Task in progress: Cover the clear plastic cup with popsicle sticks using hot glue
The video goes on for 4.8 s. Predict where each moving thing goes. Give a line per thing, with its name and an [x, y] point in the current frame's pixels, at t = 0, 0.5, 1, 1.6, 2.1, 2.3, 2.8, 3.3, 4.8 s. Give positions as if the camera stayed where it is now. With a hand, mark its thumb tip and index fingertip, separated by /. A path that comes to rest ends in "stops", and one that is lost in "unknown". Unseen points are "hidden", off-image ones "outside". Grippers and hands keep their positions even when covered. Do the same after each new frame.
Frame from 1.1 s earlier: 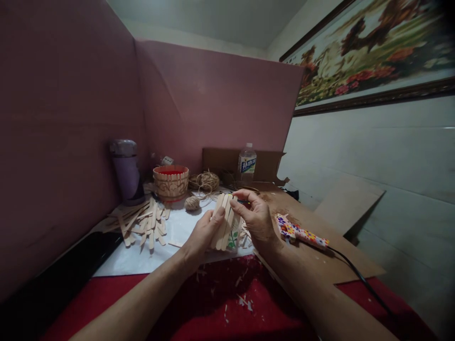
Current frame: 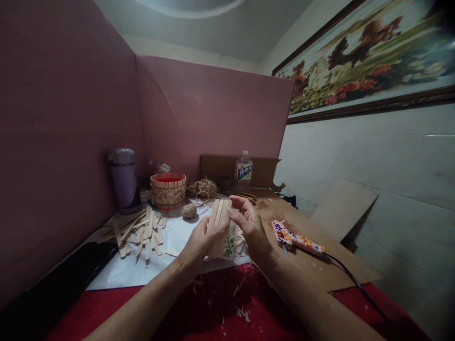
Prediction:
plastic cup covered with popsicle sticks: [223, 230] [222, 231] [210, 217] [206, 216] [205, 212] [198, 207] [201, 220] [210, 227] [207, 224]
wooden popsicle stick: [225, 228] [224, 229] [212, 214] [206, 210] [207, 208] [203, 205] hidden hidden hidden
left hand: [227, 220]/[224, 215] [228, 221]/[223, 215] [205, 205]/[212, 205] [204, 205]/[212, 202] [207, 204]/[207, 203] [201, 203]/[195, 199] [209, 222]/[196, 209] [217, 233]/[208, 216] [215, 237]/[209, 215]
right hand: [229, 208]/[230, 199] [226, 210]/[230, 199] [225, 211]/[219, 207] [213, 227]/[214, 205] [208, 234]/[216, 203] [215, 229]/[218, 209] [230, 242]/[217, 243] [233, 238]/[226, 243] [233, 219]/[216, 206]

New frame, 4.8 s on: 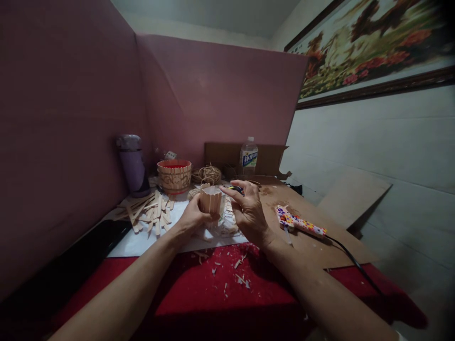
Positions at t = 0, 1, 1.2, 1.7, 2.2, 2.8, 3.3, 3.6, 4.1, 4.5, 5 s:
left hand: [218, 217]/[212, 198] [220, 215]/[211, 200] [219, 216]/[211, 200] [221, 217]/[212, 199] [222, 209]/[213, 193] [220, 218]/[210, 196] [215, 200]/[210, 191] stops
right hand: [235, 201]/[219, 189] [233, 201]/[218, 194] [233, 202]/[218, 193] [235, 196]/[226, 187] [238, 194]/[231, 187] [238, 193]/[232, 188] [239, 192]/[232, 187] [230, 199]/[227, 190] [220, 210]/[221, 193] stops

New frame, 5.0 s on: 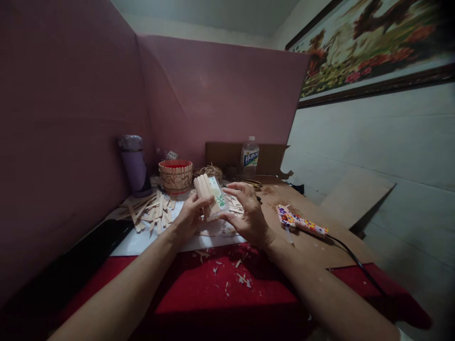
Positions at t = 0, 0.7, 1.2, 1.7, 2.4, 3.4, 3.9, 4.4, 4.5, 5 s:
plastic cup covered with popsicle sticks: [211, 197] [211, 198] [215, 201] [215, 202] [214, 199] [208, 197] [207, 195] [198, 192] [197, 192] [201, 192]
wooden popsicle stick: [210, 193] [214, 196] [217, 199] [217, 200] [211, 192] hidden hidden hidden hidden hidden
left hand: [216, 197]/[214, 193] [217, 200]/[215, 189] [219, 202]/[218, 193] [218, 202]/[219, 192] [212, 195]/[219, 192] [200, 188]/[214, 188] [199, 188]/[210, 186] [192, 186]/[198, 181] [192, 186]/[197, 182] [198, 187]/[202, 181]
right hand: [219, 212]/[222, 191] [227, 201]/[225, 189] [225, 203]/[219, 193] [226, 202]/[220, 192] [230, 198]/[225, 191] [228, 202]/[225, 197] [225, 204]/[223, 206] [253, 188]/[249, 192] [263, 185]/[257, 187] [247, 195]/[243, 196]

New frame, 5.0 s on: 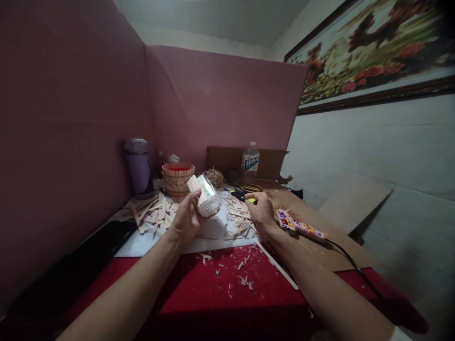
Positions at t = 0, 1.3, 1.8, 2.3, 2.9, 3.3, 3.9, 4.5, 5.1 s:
plastic cup covered with popsicle sticks: [205, 195] [216, 205] [214, 205] [214, 202] [212, 199] [218, 198] [223, 200] stops
wooden popsicle stick: hidden [221, 204] hidden hidden [217, 198] [217, 196] [223, 197] stops
floral hot glue gun: [296, 225] [296, 225] [296, 225] [296, 225] [290, 218] [291, 198] [263, 213] [257, 213] [259, 213]
left hand: [202, 190]/[206, 184] [224, 210]/[216, 195] [223, 211]/[214, 196] [224, 208]/[212, 192] [220, 201]/[211, 191] [218, 199]/[220, 196] [224, 197]/[227, 199] stops
right hand: [248, 199]/[245, 199] [247, 192]/[245, 212] [239, 197]/[237, 210] [272, 173]/[265, 186] [298, 229]/[290, 220] [283, 212]/[294, 231] [259, 232]/[262, 249] [253, 230]/[255, 244] [255, 232]/[257, 245]

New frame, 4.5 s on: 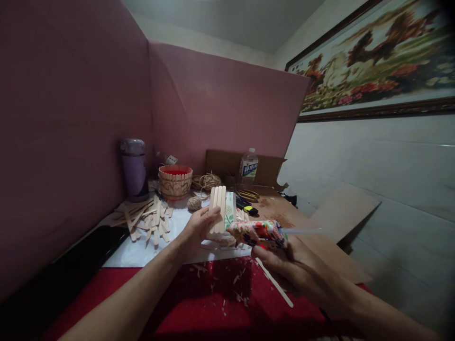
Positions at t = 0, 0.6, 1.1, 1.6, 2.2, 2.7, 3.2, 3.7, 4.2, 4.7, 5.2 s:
wooden popsicle stick: [223, 209] [224, 210] [225, 211] [226, 212] [227, 214] stops
floral hot glue gun: [260, 233] [261, 234] [262, 233] [263, 233] [264, 231] [266, 229] [268, 226] [268, 225] [269, 233] [266, 232] [267, 239]
left hand: [222, 208]/[229, 210] [224, 209]/[228, 211] [225, 210]/[230, 210] [225, 211]/[228, 213] [227, 213]/[230, 213] stops
right hand: [253, 249]/[254, 261] [255, 250]/[256, 262] [255, 249]/[255, 262] [257, 247]/[250, 256] [257, 243]/[256, 257] [258, 240]/[262, 261] [258, 239]/[264, 258] [260, 236]/[262, 258] [260, 246]/[264, 265] [258, 244]/[254, 258] [259, 251]/[255, 265]

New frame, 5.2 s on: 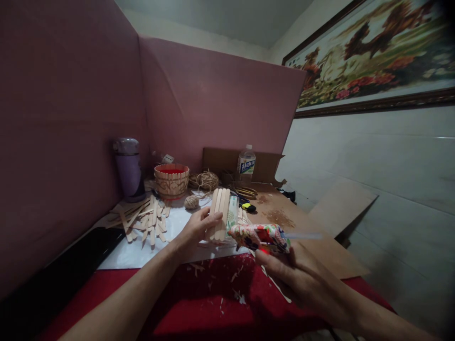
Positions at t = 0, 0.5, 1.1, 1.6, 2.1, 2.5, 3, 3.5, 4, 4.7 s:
plastic cup covered with popsicle sticks: [223, 216] [223, 215] [223, 216] [226, 217] [226, 219] [226, 218] [227, 220] [227, 222] stops
wooden popsicle stick: [225, 214] [225, 213] [226, 214] [228, 216] [229, 218] [229, 218] [229, 219] [230, 220] stops
floral hot glue gun: [262, 237] [260, 239] [264, 235] [264, 227] [264, 225] [265, 223] [266, 220] [268, 217] [269, 216] [270, 211]
left hand: [224, 213]/[226, 213] [223, 212]/[226, 212] [224, 213]/[226, 212] [226, 216]/[228, 215] [226, 216]/[227, 214] [226, 217]/[228, 215] [227, 218]/[229, 216] [227, 219]/[229, 216] stops
right hand: [254, 249]/[252, 263] [252, 252]/[251, 266] [255, 249]/[250, 259] [257, 238]/[252, 252] [255, 236]/[256, 252] [255, 234]/[257, 249] [257, 231]/[274, 254] [259, 226]/[282, 251] [261, 224]/[280, 248] [263, 220]/[279, 248]

